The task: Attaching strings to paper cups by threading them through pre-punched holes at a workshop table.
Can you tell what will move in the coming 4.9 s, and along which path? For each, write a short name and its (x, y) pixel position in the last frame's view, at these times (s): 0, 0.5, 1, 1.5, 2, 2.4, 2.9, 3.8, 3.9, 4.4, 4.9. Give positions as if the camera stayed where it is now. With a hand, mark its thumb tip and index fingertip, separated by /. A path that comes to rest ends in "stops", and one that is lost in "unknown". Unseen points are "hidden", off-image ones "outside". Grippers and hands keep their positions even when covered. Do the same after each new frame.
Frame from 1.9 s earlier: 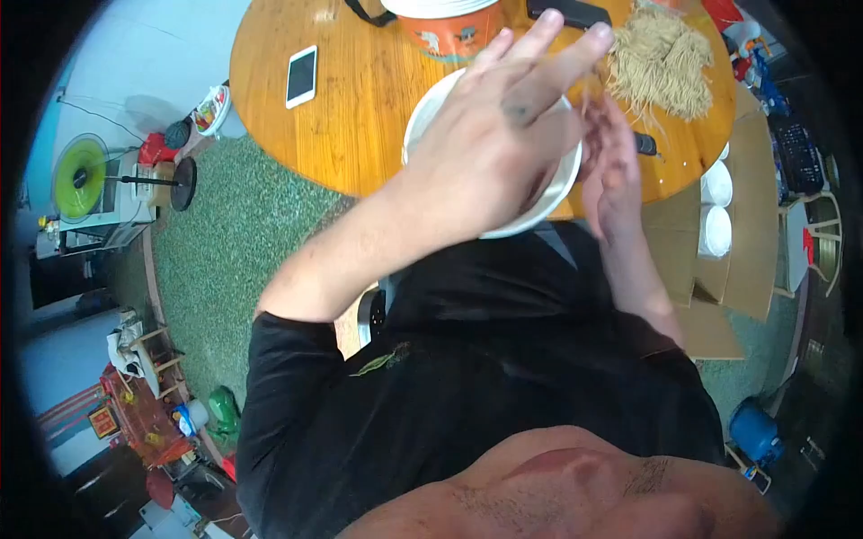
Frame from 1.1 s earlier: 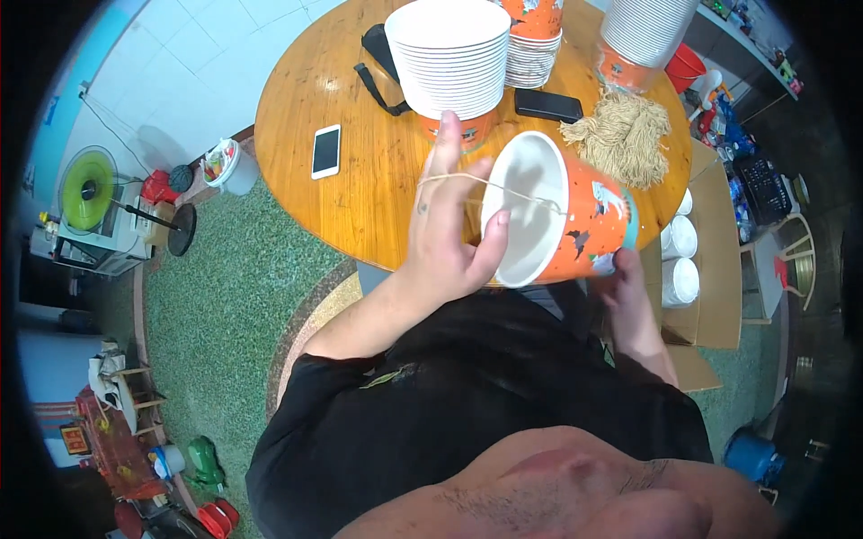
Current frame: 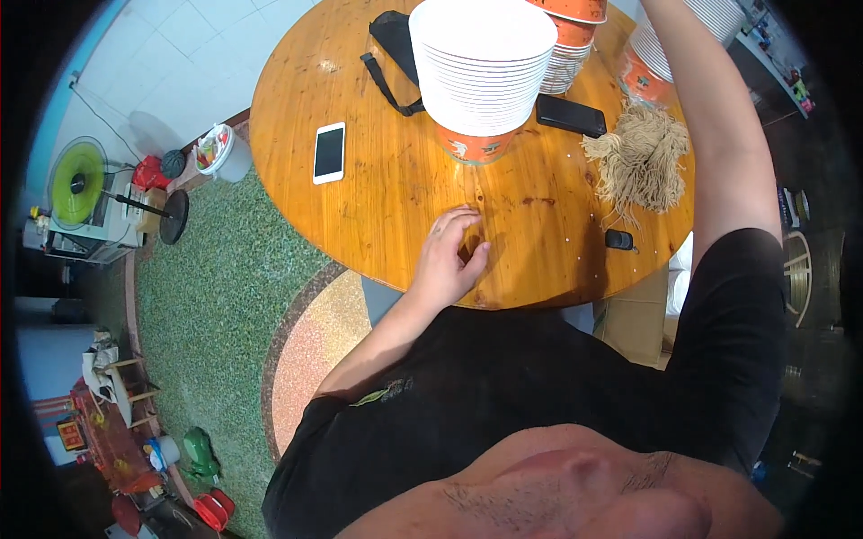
orange paper cup with white inside: (483, 30) (483, 30) (480, 47) (486, 50) (491, 55) (497, 59) (587, 220) (528, 213) (539, 211) (528, 200) (457, 179)
stack of nested orange paper cups: (481, 81) (481, 81) (481, 81) (481, 81) (481, 81) (481, 81) (481, 81) (494, 118) (484, 118) hidden hidden
left hand: (483, 244)/(477, 220) (487, 243)/(479, 224) (489, 247)/(482, 230) (489, 244)/(483, 228) (488, 245)/(482, 228) (487, 247)/(479, 232) (503, 212)/(460, 159) (535, 155)/(435, 63) (513, 137)/(422, 65) (468, 141)/(428, 105) (503, 231)/(503, 213)
right hand: outside (536, 55)/(526, 29) (516, 32)/(519, 35) (503, 44)/(512, 41) (496, 45)/(506, 45) outside (627, 275)/(632, 269) (521, 278)/(587, 209) (526, 274)/(598, 208) (535, 224)/(582, 189) (617, 209)/(614, 199)

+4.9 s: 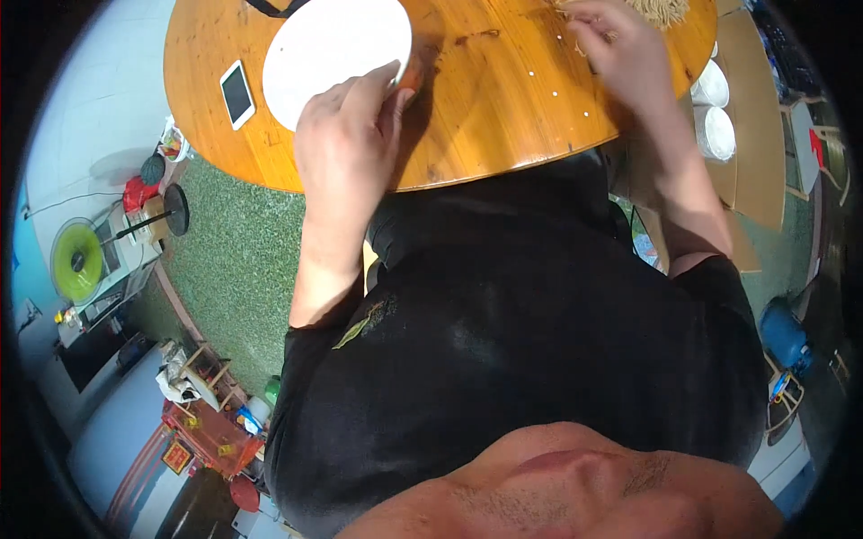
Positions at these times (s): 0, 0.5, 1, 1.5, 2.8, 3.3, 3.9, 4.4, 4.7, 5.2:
orange paper cup with white inside: (340, 61) (352, 61) (356, 81) (356, 81) (356, 81) (415, 93) stops
piece of beige string: hidden hidden (522, 61) (476, 128) (463, 92) (465, 82) (465, 85) (460, 86) (457, 87) (451, 89)
left hand: (407, 95)/(396, 75) (400, 106)/(376, 75) (496, 137)/(476, 88) (443, 140)/(442, 130) (325, 164)/(296, 148) (432, 73)/(448, 59) (426, 75)/(445, 66) (428, 77)/(450, 69) (424, 77)/(431, 72) (408, 68)/(417, 66)
right hand: (582, 25)/(574, 13) (592, 30)/(597, 32) (512, 81)/(512, 72) (475, 145)/(476, 126) (471, 95)/(471, 89) (464, 88)/(472, 88) (459, 88)/(466, 87) (455, 86)/(461, 88) (460, 77)/(468, 76) (461, 94)/(470, 95)

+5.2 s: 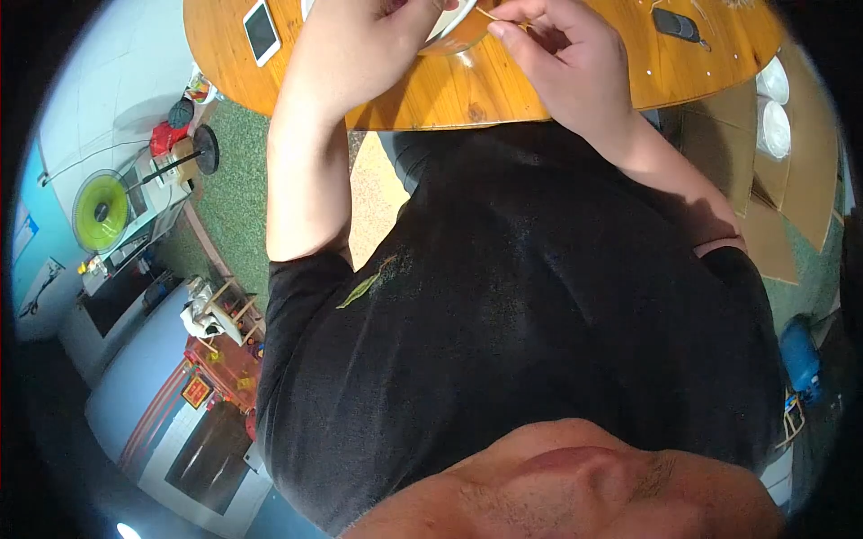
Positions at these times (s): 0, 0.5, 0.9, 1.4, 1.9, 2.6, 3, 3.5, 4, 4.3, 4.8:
orange paper cup with white inside: (450, 24) (449, 40) (449, 33) (454, 37) (427, 31) (458, 62) (459, 68) (461, 56) stops
piece of beige string: (494, 19) (503, 18) (520, 28) (516, 33) (499, 25) (497, 34) (505, 44) (505, 33) (486, 39) (484, 36) (470, 45)
left hand: outside (466, 15)/outside outside (468, 1)/outside (483, 27)/(486, 0) (485, 34)/outside (497, 49)/outside (483, 27)/outside (489, 23)/outside (474, 21)/outside (475, 22)/outside
right hand: (505, 25)/(515, 27) (496, 27)/(505, 26) (507, 27)/(515, 24) (502, 36)/(520, 32) (512, 51)/(524, 47) (517, 19)/(514, 0) (509, 15)/outside (523, 70)/(538, 53) (493, 53)/(509, 38) (493, 52)/(510, 32) (503, 38)/(513, 35)

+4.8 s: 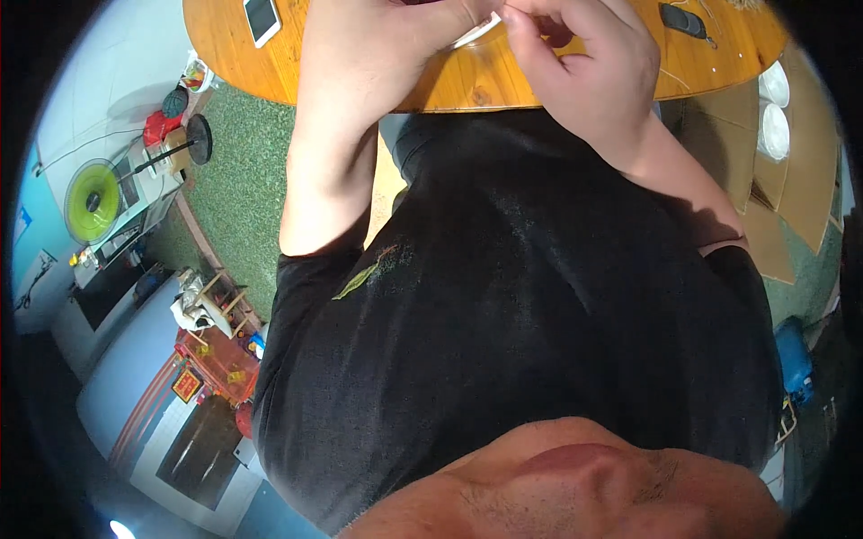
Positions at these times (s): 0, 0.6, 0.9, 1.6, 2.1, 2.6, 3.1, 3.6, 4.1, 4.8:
orange paper cup with white inside: (471, 32) (460, 16) (464, 14) (444, 18) (444, 18) (444, 18) (468, 29) (494, 16) (496, 17) (477, 26)
piece of beige string: (485, 16) (507, 13) (512, 10) (501, 13) (494, 11) (481, 15) (493, 33) (505, 45) (486, 25) (489, 25)
left hand: outside (517, 24)/outside (517, 18)/outside (478, 5)/(474, 3) (468, 9)/(464, 3) (443, 36)/(440, 30) (503, 52)/(484, 14) (492, 8)/(484, 14) outside/(486, 3) outside
right hand: (521, 11)/(533, 7) outside/(517, 2) outside/(515, 3) (538, 18)/outside (529, 7)/(544, 7) outside (539, 13)/(548, 12) (539, 53)/(542, 44) (495, 44)/(506, 45) (503, 33)/(505, 13)

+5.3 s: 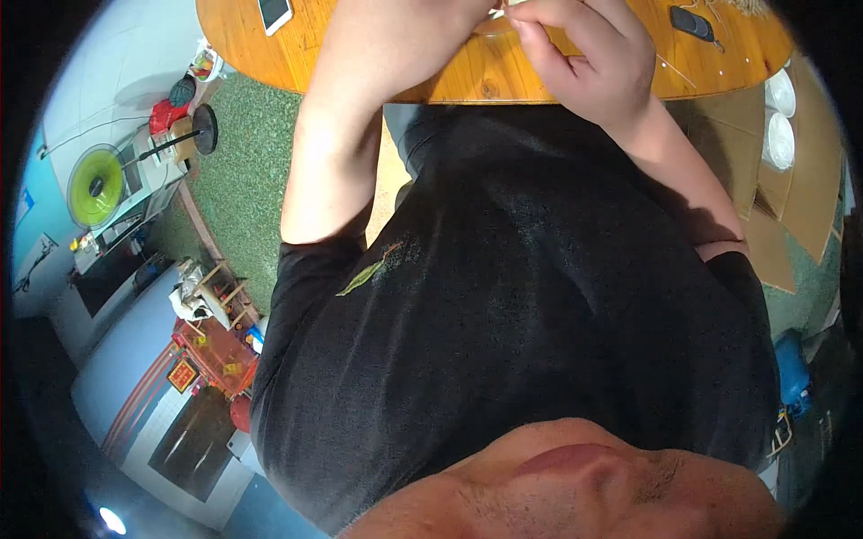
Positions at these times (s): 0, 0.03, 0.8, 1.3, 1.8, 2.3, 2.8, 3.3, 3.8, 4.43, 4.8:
orange paper cup with white inside: (496, 15) (496, 15) (511, 10) (512, 8) (518, 6) (504, 5) (513, 10) (513, 30) (523, 35) hidden hidden
piece of beige string: (502, 9) (504, 10) (524, 19) (508, 11) (515, 24) outside hidden hidden hidden (551, 17) (558, 10)
left hand: outside outside outside outside outside outside outside (549, 4)/outside (534, 19)/(533, 3) (535, 8)/outside (524, 2)/outside
right hand: (527, 20)/(533, 11) (530, 21)/(537, 13) (540, 28)/(550, 21) (529, 26)/(539, 15) (526, 42)/(540, 34) (565, 7)/(560, 2) outside outside/(545, 4) (573, 6)/(566, 9) (578, 21)/(588, 14) (556, 11)/(565, 10)

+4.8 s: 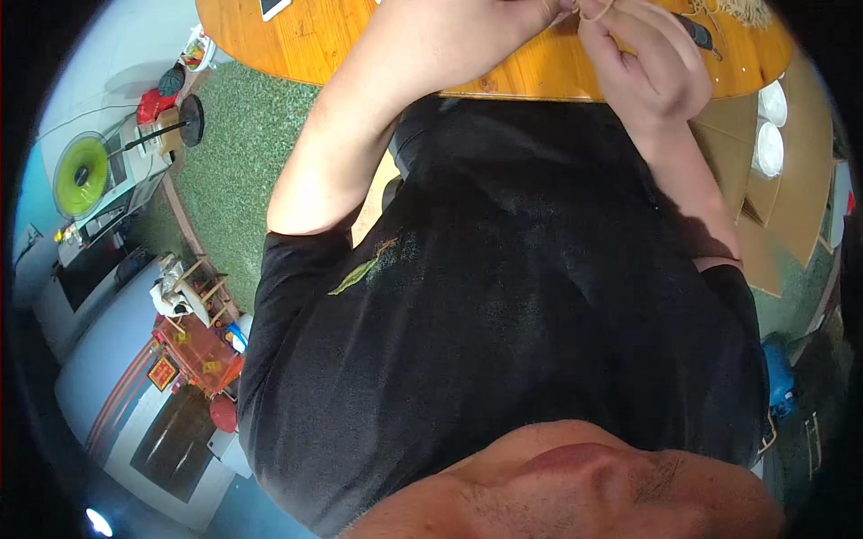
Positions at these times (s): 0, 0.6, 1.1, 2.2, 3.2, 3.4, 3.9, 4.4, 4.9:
orange paper cup with white inside: hidden (529, 25) (540, 3) outside (455, 34) (457, 27) (468, 16) (479, 38) (466, 49)
piece of beige string: (591, 13) (593, 24) (585, 19) (564, 39) (574, 26) (596, 2) (629, 22) (589, 51) (562, 54)
left hand: (557, 0)/outside (553, 3)/(550, 13) outside (501, 52)/(503, 41) (434, 43)/(419, 12) (546, 118)/(521, 81) (493, 40)/(480, 23) (489, 57)/(472, 19) (535, 103)/(538, 88)
right hand: (586, 14)/(598, 14) (576, 21)/(593, 16) (587, 35)/(588, 23) (623, 55)/(606, 37) (594, 42)/(586, 41) (625, 15)/(610, 12) (651, 71)/(639, 39) (601, 51)/(592, 35) (596, 59)/(586, 50)

